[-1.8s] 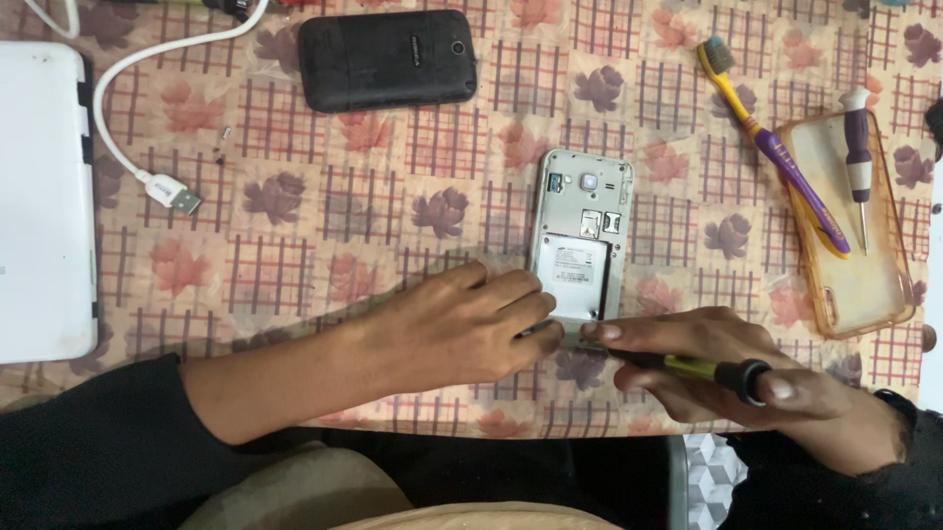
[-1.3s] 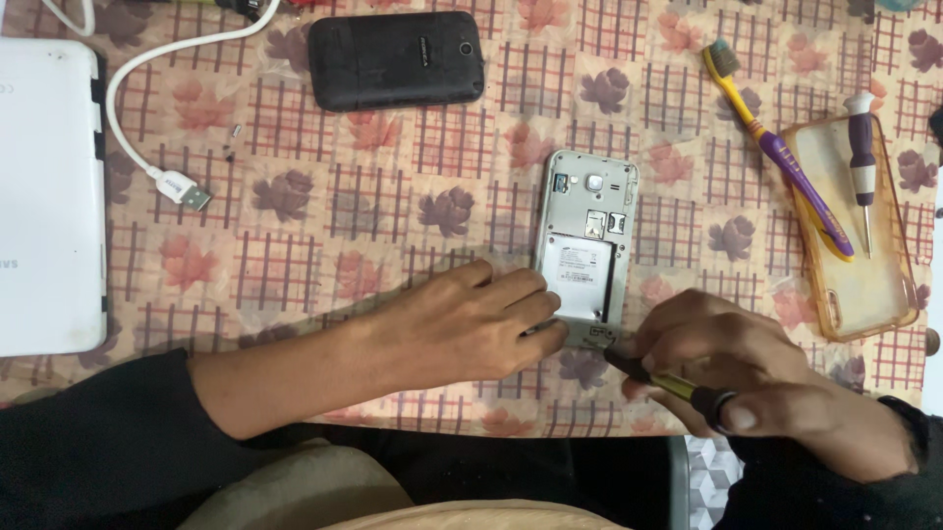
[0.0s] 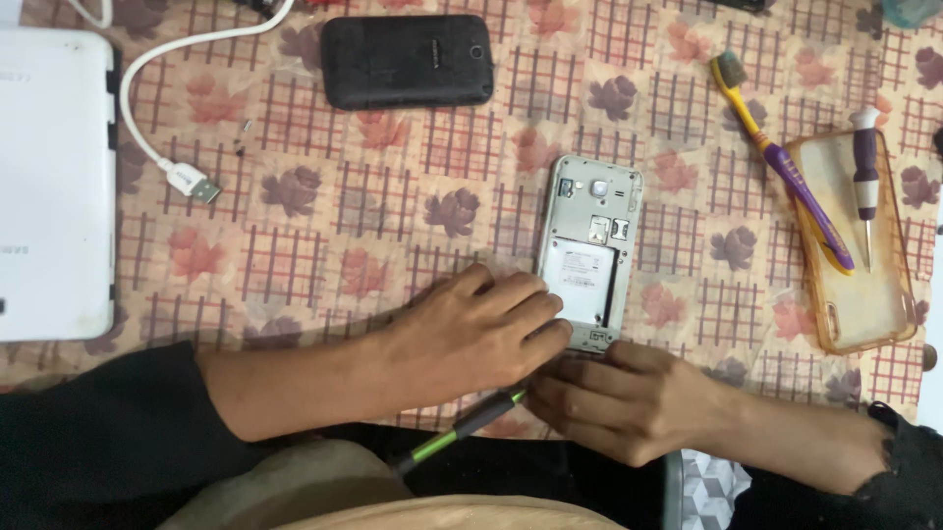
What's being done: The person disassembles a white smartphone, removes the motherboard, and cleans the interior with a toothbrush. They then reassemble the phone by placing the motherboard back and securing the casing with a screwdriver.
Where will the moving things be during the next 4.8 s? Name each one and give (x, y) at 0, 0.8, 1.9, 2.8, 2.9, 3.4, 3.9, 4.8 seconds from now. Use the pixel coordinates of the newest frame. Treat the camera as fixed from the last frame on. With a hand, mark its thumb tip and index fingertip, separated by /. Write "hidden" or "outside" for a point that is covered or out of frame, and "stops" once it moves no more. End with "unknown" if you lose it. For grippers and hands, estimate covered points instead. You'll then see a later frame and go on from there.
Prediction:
green and black screwdriver: (469, 423) (550, 425) (693, 328) (663, 343) (658, 363) (669, 365) (672, 358) (666, 382)
left hand: (526, 334)/(541, 322) (548, 360)/(585, 326) (557, 325)/(577, 274) (554, 324)/(580, 278) (555, 320)/(580, 276) (552, 322)/(577, 280) stops
right hand: (563, 407)/(543, 398) (603, 356)/(601, 353) (627, 365)/(652, 309) (712, 362)/(627, 328) (697, 386)/(656, 314) (667, 382)/(733, 369) (667, 383)/(741, 360) (660, 416)/(701, 371)

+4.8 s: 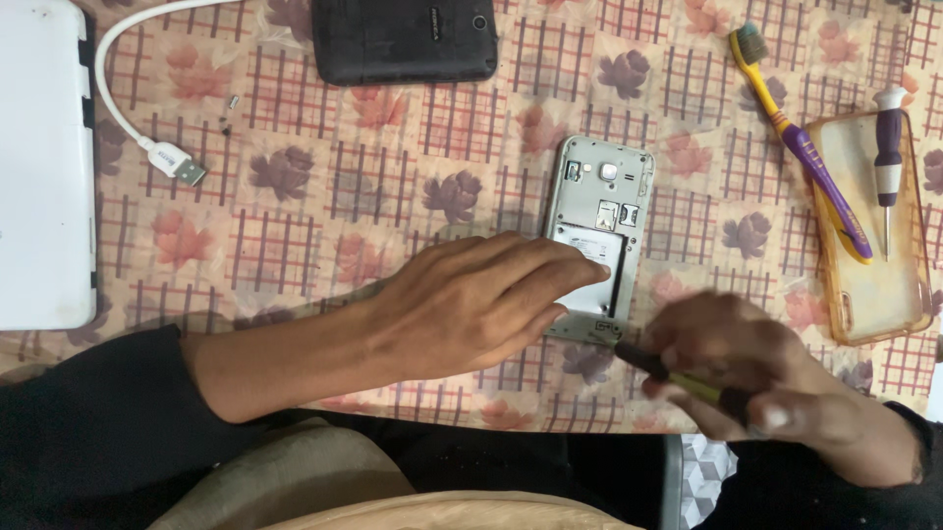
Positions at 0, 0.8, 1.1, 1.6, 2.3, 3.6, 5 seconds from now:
green and black screwdriver: (681, 380) (692, 372) (698, 382) (679, 381) (725, 394) (654, 381) (631, 388)
left hand: (556, 309)/(586, 272) (557, 314)/(586, 275) (559, 318)/(585, 288) (556, 317)/(584, 287) (567, 338)/(585, 305) (487, 253)/(512, 234) (512, 276)/(519, 269)
right hand: (670, 413)/(722, 372) (678, 389)/(666, 352) (662, 406)/(675, 361) (642, 392)/(678, 366) (778, 405)/(679, 378) (657, 412)/(684, 390) (629, 435)/(673, 425)

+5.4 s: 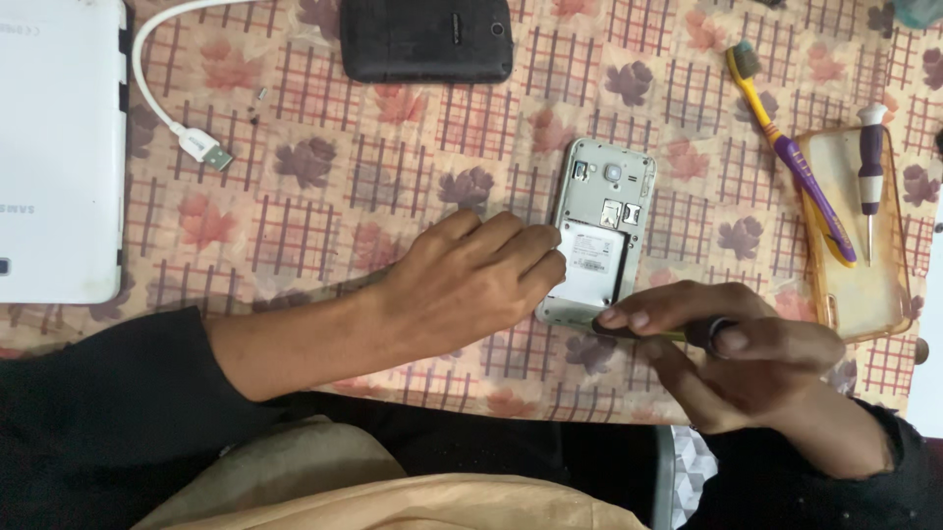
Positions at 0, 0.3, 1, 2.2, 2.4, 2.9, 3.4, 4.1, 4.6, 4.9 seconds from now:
green and black screwdriver: (660, 331) (658, 335) (651, 341) (663, 348) (670, 350) (663, 356) (665, 360) (662, 345) (679, 365) (767, 407)
left hand: (519, 259)/(529, 258) (519, 269)/(531, 264) (522, 268)/(532, 262) (552, 307)/(548, 298) (547, 307)/(545, 296) (546, 304)/(544, 299) (545, 303)/(541, 297) (547, 302)/(542, 298) (544, 305)/(546, 303) (551, 307)/(575, 317)
right hand: (639, 360)/(717, 341) (640, 355)/(713, 331) (639, 383)/(713, 342) (665, 375)/(638, 337) (637, 372)/(666, 334) (639, 376)/(667, 354) (635, 380)/(692, 369) (636, 357)/(672, 339) (674, 386)/(658, 346) (729, 397)/(761, 365)

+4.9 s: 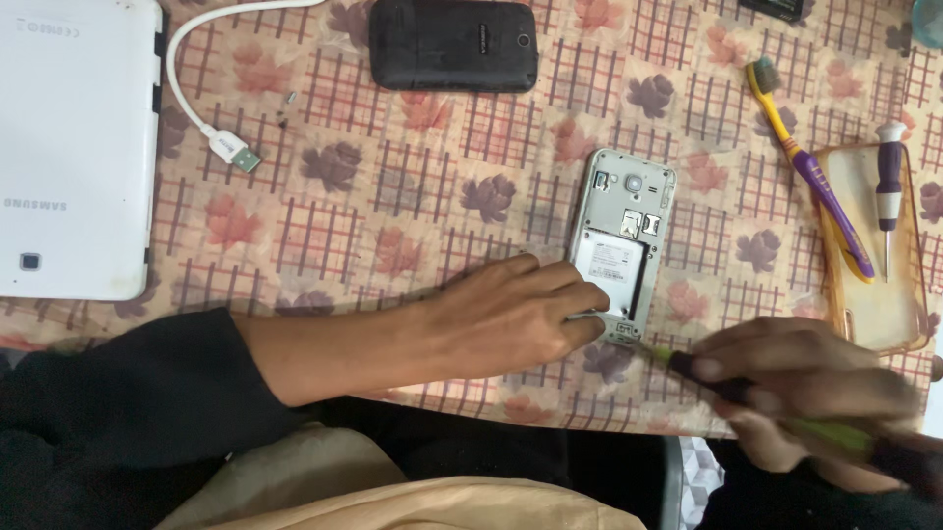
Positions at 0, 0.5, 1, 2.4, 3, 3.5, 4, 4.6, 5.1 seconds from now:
green and black screwdriver: (781, 414) (798, 393) (787, 386) (714, 322) (667, 369) (642, 382) (654, 363) (650, 363) (659, 364)
white smartphone with open back: (619, 247) (597, 248) stops
left hand: (564, 311)/(587, 321) (559, 323)/(552, 325) (572, 333)/(558, 331) (486, 223)/(509, 210) (525, 256)/(531, 241) (528, 261)/(530, 244) (528, 266)/(535, 251) (530, 269)/(532, 258) (535, 274)/(525, 270)
right hand: (742, 404)/(776, 372) (732, 379)/(790, 358) (732, 379)/(799, 348) (697, 373)/(706, 303) (655, 395)/(646, 350) (621, 395)/(673, 391) (640, 388)/(713, 372) (635, 403)/(709, 375) (665, 392)/(654, 341)

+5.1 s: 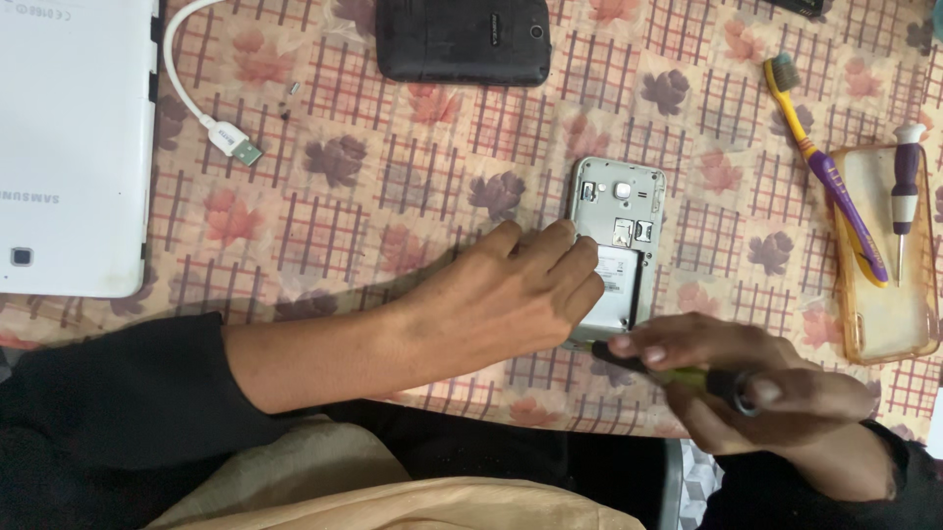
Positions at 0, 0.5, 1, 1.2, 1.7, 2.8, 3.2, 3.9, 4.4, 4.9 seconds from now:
green and black screwdriver: (669, 371) (666, 374) (661, 382) (669, 381) (674, 383) (782, 252) (755, 269) stops
left hand: (541, 275)/(532, 271) (543, 279)/(535, 272) (544, 278)/(530, 275) (544, 282)/(540, 272) (526, 289)/(552, 287) (541, 308)/(561, 295) (543, 325)/(557, 311) (549, 331)/(545, 319) stops
right hand: (674, 399)/(664, 349) (635, 393)/(748, 381) (732, 418)/(657, 364) (703, 411)/(648, 359) (741, 398)/(642, 372) (726, 253)/(884, 237) (699, 272)/(846, 249) (690, 277)/(826, 263) (690, 277)/(824, 255) (743, 280)/(820, 258)

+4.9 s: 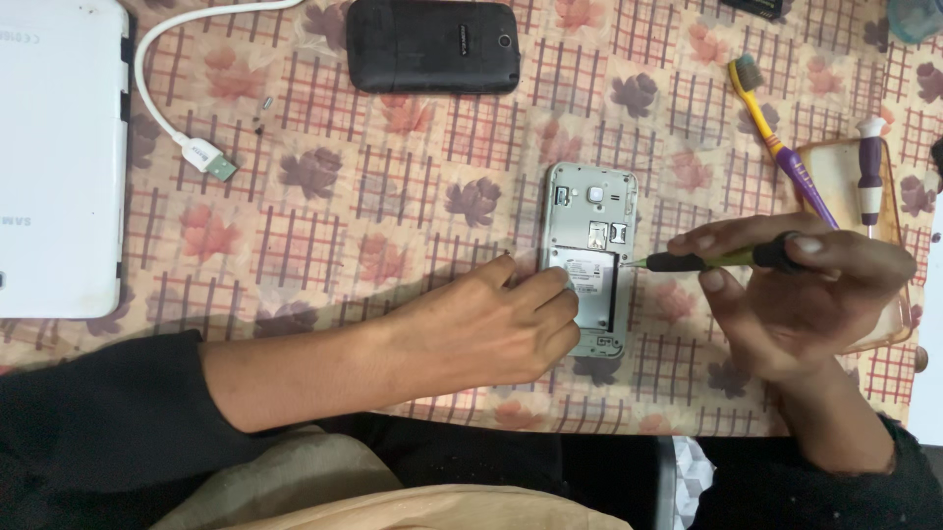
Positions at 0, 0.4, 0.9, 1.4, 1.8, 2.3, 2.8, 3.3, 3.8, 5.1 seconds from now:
left hand: (528, 323)/(526, 315) (528, 328)/(524, 317) (529, 333)/(527, 319) (535, 517)/(550, 465) outside/(515, 490) outside/(517, 524) (562, 483)/(600, 471) (579, 360)/(602, 329) (575, 336)/(601, 292) (576, 330)/(601, 305)
right hand: (713, 271)/(781, 245) (702, 276)/(796, 245) (725, 267)/(810, 247) (696, 265)/(785, 220) (697, 278)/(789, 231) (688, 298)/(771, 247) (678, 294)/(781, 233) (698, 273)/(795, 230) (682, 270)/(792, 221) (674, 279)/(777, 229)

